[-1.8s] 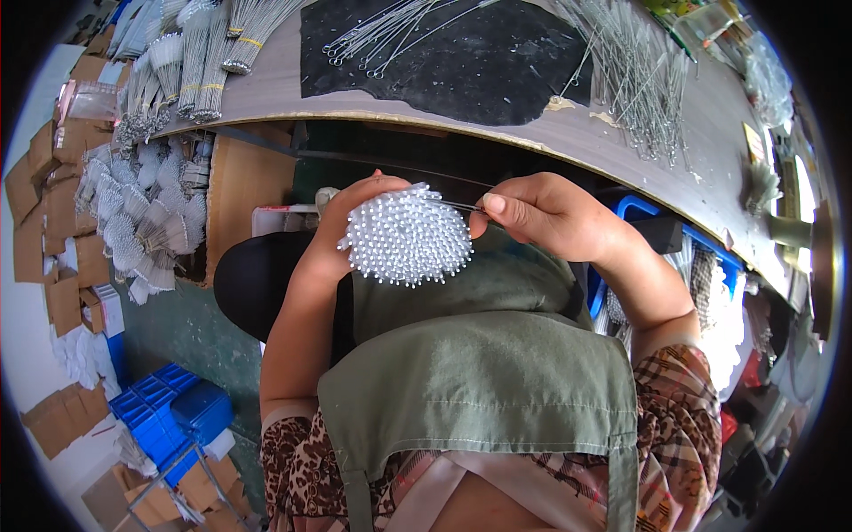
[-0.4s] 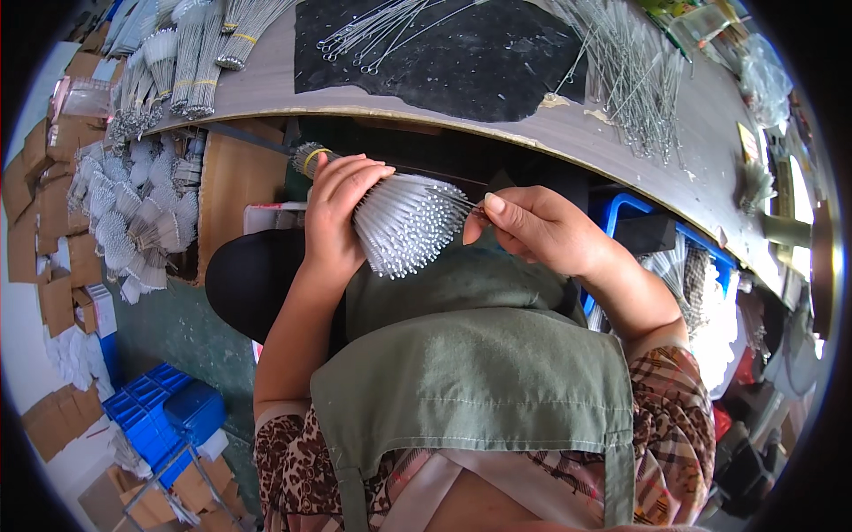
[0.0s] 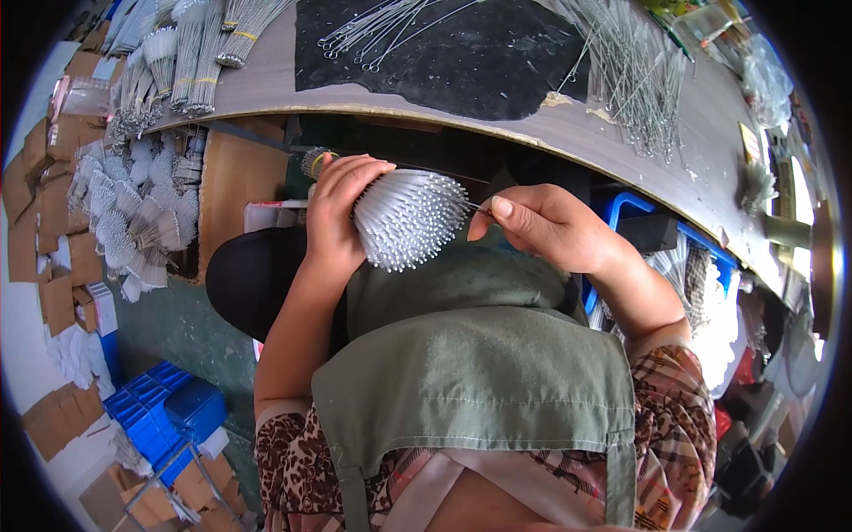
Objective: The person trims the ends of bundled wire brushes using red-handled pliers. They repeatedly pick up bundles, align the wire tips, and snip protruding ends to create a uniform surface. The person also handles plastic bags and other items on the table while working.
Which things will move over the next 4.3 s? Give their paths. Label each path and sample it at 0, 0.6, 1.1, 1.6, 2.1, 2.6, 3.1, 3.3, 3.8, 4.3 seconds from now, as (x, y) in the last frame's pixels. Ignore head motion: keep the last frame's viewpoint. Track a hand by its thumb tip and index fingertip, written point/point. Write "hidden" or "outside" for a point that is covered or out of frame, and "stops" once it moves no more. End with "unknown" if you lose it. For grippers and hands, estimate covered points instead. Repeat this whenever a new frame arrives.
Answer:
bundle of white wire brushes: (386, 209) (388, 208) (392, 209) (394, 213) (374, 161) (454, 92) (459, 79) (430, 74) (445, 108) (420, 138)
red-handled snips: (485, 210) (478, 206) (477, 206) (472, 204) (542, 97) (585, 116) (572, 114) (569, 116) (576, 127) (578, 129)
left hand: (387, 197)/(387, 166) (393, 201)/(390, 166) (399, 209)/(391, 168) (398, 208)/(394, 169) (396, 175)/(404, 155) (456, 101)/(470, 73) (469, 74)/(473, 83) (437, 65)/(444, 86) (452, 123)/(459, 100) (430, 158)/(434, 123)
right hand: (496, 204)/(478, 234) (486, 198)/(476, 231) (487, 199)/(475, 233) (484, 195)/(473, 234) (553, 122)/(535, 113) (588, 131)/(597, 127) (576, 129)/(585, 122) (571, 127)/(582, 123) (575, 135)/(589, 129) (582, 137)/(592, 129)

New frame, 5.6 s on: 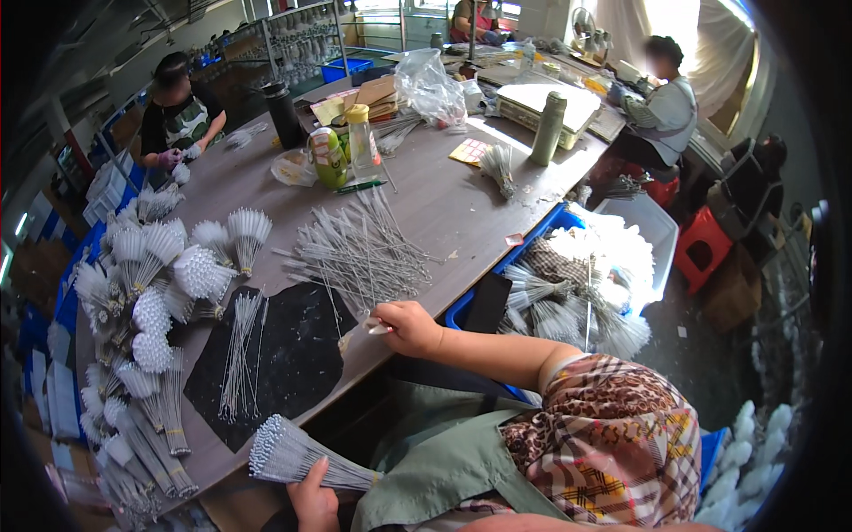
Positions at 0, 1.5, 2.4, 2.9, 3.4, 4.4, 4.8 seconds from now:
red-handled snips: (379, 327) (330, 418) (334, 425) (335, 426) (333, 429) (385, 436) (364, 472)
left hand: (324, 463)/(300, 444) (316, 454)/(309, 439) (316, 456)/(308, 442) (317, 459)/(311, 445) (324, 452)/(318, 437) (330, 455)/(329, 436) (348, 473)/(323, 448)
right hand: (379, 329)/(376, 323) (343, 467)/(297, 431) (349, 471)/(303, 440) (349, 473)/(304, 441) (348, 475)/(301, 441) (393, 445)/(384, 438) (367, 472)/(386, 480)

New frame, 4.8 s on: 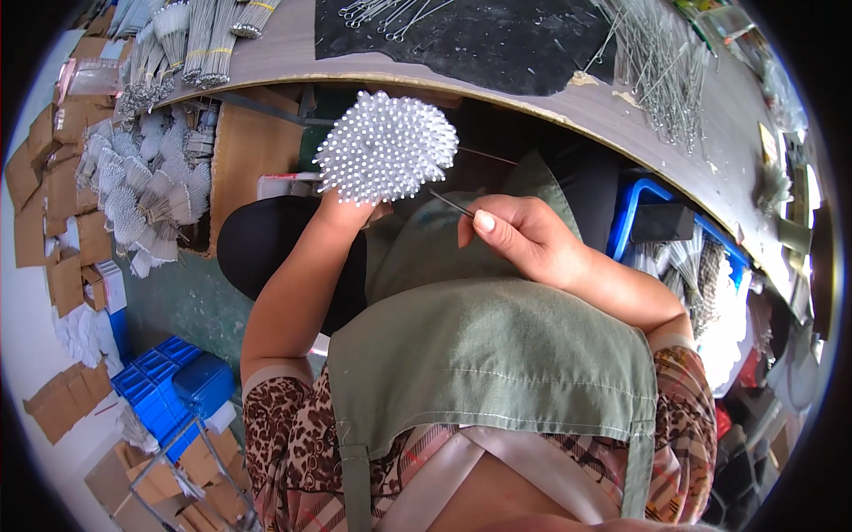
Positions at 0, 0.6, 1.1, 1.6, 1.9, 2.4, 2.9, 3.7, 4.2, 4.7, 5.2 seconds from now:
bundle of white wire brushes: (386, 149) (385, 153) (382, 151) (390, 151) (395, 154) (395, 155) (396, 154) (401, 146) (400, 147) (387, 106) (435, 143)
red-handled snips: (466, 213) (452, 200) (463, 204) (465, 196) (464, 191) (462, 186) (463, 187) (493, 183) (548, 240) (525, 200) (554, 210)
left hand: (416, 185)/(429, 138) (421, 172)/(428, 132) (421, 177)/(419, 142) (426, 152)/(441, 134) (415, 157)/(426, 135) (400, 153)/(408, 131) (396, 148)/(405, 127) (405, 143)/(427, 123) (434, 147)/(433, 135) (410, 143)/(399, 75) (433, 159)/(455, 130)
right hand: (481, 222)/(469, 244) (462, 208)/(455, 228) (475, 214)/(464, 226) (478, 200)/(463, 226) (476, 197)/(468, 222) (474, 190)/(465, 218) (478, 188)/(468, 221) (507, 199)/(489, 217) (544, 258)/(549, 230) (518, 216)/(530, 200) (546, 228)/(553, 218)

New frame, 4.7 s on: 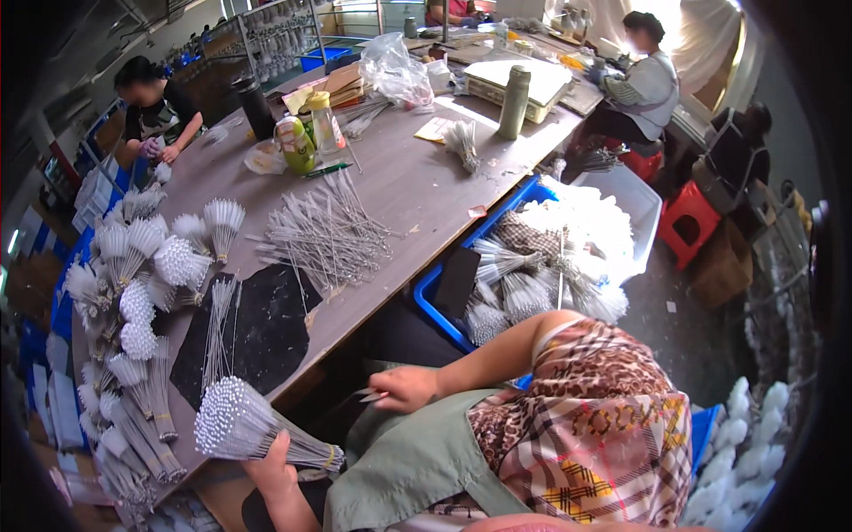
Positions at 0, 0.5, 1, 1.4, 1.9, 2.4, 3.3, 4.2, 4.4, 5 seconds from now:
bundle of white wire brushes: (260, 432) (295, 428) (297, 436) stops
red-handled snips: (375, 395) (392, 379) (277, 352) (270, 358) (275, 356) (275, 357) (271, 356) (263, 350) (267, 343) (261, 359)
left hand: (285, 439)/(250, 414) (298, 436)/(300, 411) (311, 439)/(302, 420) (309, 439)/(304, 420) (310, 442)/(310, 423) stops
right hand: (381, 406)/(379, 391) (399, 393)/(400, 382) (274, 366)/(271, 374) (276, 397)/(272, 381) (281, 392)/(280, 379) (274, 387)/(273, 381) (270, 393)/(271, 386) (264, 383)/(275, 381) (270, 378)/(275, 377) (265, 389)/(273, 382)

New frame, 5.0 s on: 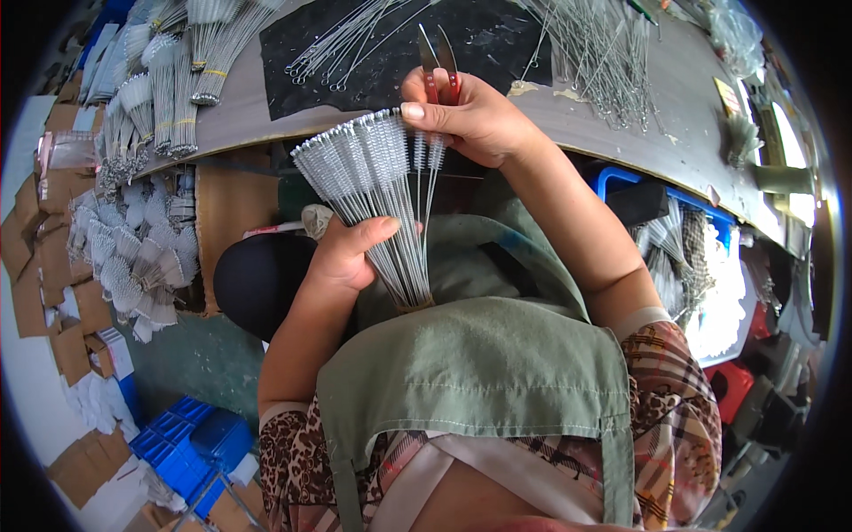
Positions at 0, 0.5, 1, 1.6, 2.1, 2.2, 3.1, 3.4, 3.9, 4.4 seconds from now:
red-handled snips: (439, 72) (445, 67) (442, 69) (433, 58) (443, 103) (440, 103) (451, 90) (447, 123) (439, 128) (443, 129)
left hand: (386, 219)/(402, 193) (393, 214)/(403, 194) (396, 213)/(404, 189) (401, 209)/(402, 180) (407, 207)/(399, 170) (407, 207)/(399, 171) (402, 211)/(403, 177) (406, 206)/(406, 170) (410, 209)/(410, 173) (408, 212)/(412, 180)
right hand: (408, 111)/(423, 111) (412, 105)/(419, 110) (411, 103)/(431, 114) (398, 92)/(400, 99) (391, 137)/(396, 126) (388, 137)/(395, 128) (460, 78)/(419, 128) (461, 104)/(432, 151) (447, 117)/(442, 164) (452, 117)/(444, 162)

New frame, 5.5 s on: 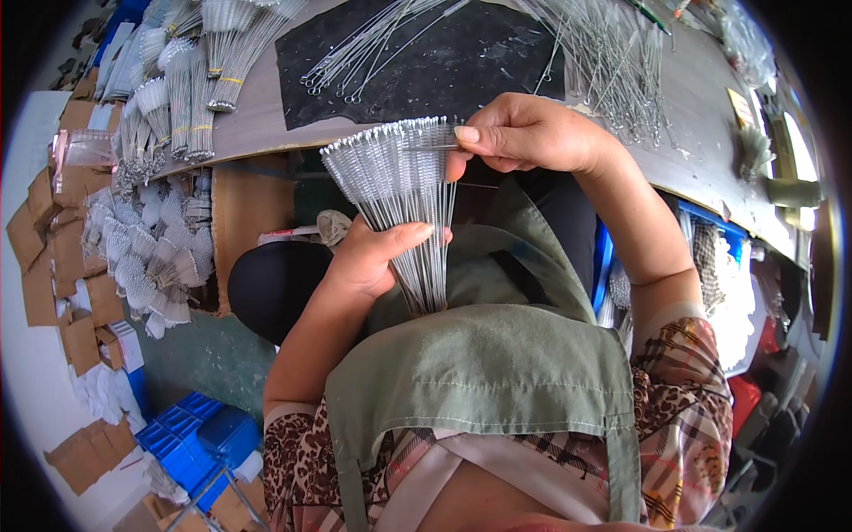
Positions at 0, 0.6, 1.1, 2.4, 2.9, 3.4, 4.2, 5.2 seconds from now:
bundle of white wire brushes: (405, 206) (406, 210) (408, 209) (407, 208) (402, 201) (395, 222) (395, 208) (400, 218)
red-handled snips: (451, 145) (455, 150) (454, 150) (451, 158) (376, 15) (414, 82) (436, 78) (430, 103)
left hand: (422, 227)/(428, 200) (427, 230)/(434, 203) (428, 229)/(433, 204) (426, 226)/(433, 197) (417, 231)/(428, 200) (413, 240)/(423, 214) (416, 221)/(416, 205) (442, 225)/(433, 190)
right hand: (460, 135)/(459, 177) (465, 141)/(467, 179) (463, 139)/(467, 180) (459, 155)/(469, 185) (374, 38)/(381, 61) (409, 152)/(422, 135) (426, 124)/(442, 119) (413, 160)/(450, 119)

